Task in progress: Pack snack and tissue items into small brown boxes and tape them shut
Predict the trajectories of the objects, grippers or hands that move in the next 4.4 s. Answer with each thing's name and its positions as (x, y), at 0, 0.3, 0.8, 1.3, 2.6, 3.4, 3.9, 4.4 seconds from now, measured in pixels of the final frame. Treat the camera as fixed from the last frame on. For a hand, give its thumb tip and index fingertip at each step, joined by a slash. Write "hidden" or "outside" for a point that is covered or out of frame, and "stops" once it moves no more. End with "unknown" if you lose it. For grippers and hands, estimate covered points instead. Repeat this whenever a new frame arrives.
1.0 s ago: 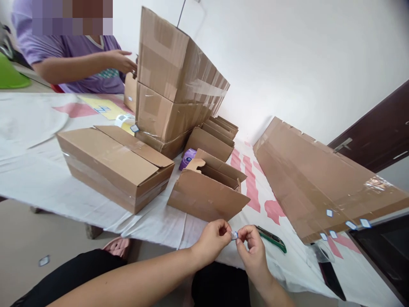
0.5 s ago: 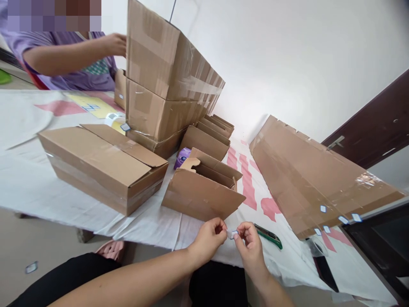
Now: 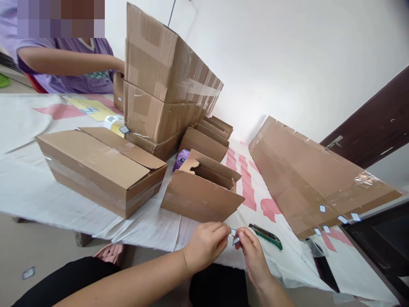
small brown box with open flaps: (202, 193) (202, 193) (202, 193) (202, 193) (202, 193) (215, 200) (226, 211) (229, 209)
small blue-bordered label: (233, 232) (237, 234) (332, 224) (334, 226) stops
small blue-bordered label: (236, 241) hidden hidden hidden (376, 214) (364, 209) stops
left hand: (225, 234)/(230, 236) (226, 238)/(233, 237) (224, 239)/(233, 240) (223, 238)/(233, 241) (227, 242)/(238, 245) (196, 204)/(194, 205) (214, 232)/(214, 235) (210, 205)/(214, 204)
right hand: (239, 231)/(234, 237) (240, 229)/(240, 236) (332, 218)/(332, 226) (332, 226)/(334, 232) (357, 204)/(366, 204) (258, 198)/(252, 193) (216, 226)/(217, 223) unknown

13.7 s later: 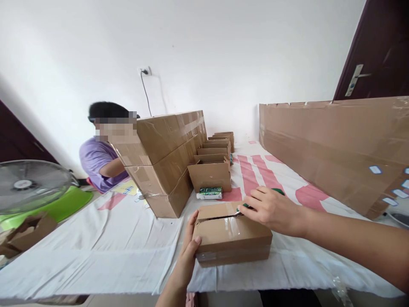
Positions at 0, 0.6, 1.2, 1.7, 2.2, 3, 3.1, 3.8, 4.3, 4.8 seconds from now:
green utility knife: (263, 200) (290, 226) (284, 226) hidden hidden hidden hidden hidden hidden hidden
left hand: (199, 234)/(198, 211) (198, 234)/(193, 209) (199, 235)/(202, 217) (198, 236)/(204, 218) stops
right hand: (252, 206)/(243, 210) (298, 227)/(285, 223) (236, 208)/(230, 201) (231, 204)/(227, 205) (231, 205)/(227, 207) (233, 206)/(227, 208) (233, 206)/(227, 208) (234, 203)/(229, 209) (230, 205)/(226, 209) (232, 204)/(229, 208)

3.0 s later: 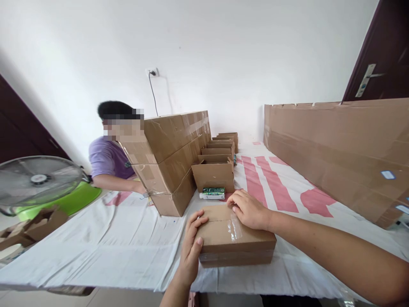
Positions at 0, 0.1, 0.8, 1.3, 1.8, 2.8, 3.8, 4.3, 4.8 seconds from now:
right hand: (236, 207)/(230, 208) (235, 207)/(230, 209) (237, 204)/(232, 210) (233, 206)/(228, 210) (235, 205)/(232, 209) (237, 209)/(234, 203) (239, 233)/(239, 229) (241, 232)/(243, 238) (243, 228)/(239, 230)

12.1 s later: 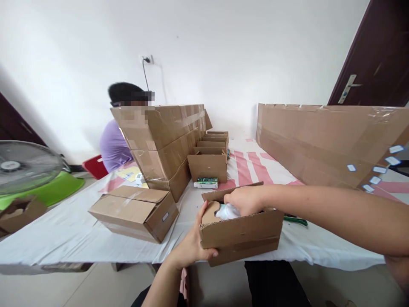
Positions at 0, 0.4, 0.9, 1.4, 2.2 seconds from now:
small brown box with clear tape: (242, 229) (232, 221) (203, 194) (206, 192) (206, 192)
pink and white pouch: (228, 212) (230, 187) (248, 190) (237, 239) (245, 235)
left hand: (217, 254)/(204, 202) (215, 238)/(198, 196) (197, 207)/(178, 192) (229, 228)/(231, 218) (239, 231)/(239, 229)
right hand: (243, 229)/(230, 213) (244, 189)/(229, 171) (262, 195)/(243, 174) (248, 255)/(233, 216) (242, 254)/(243, 225)

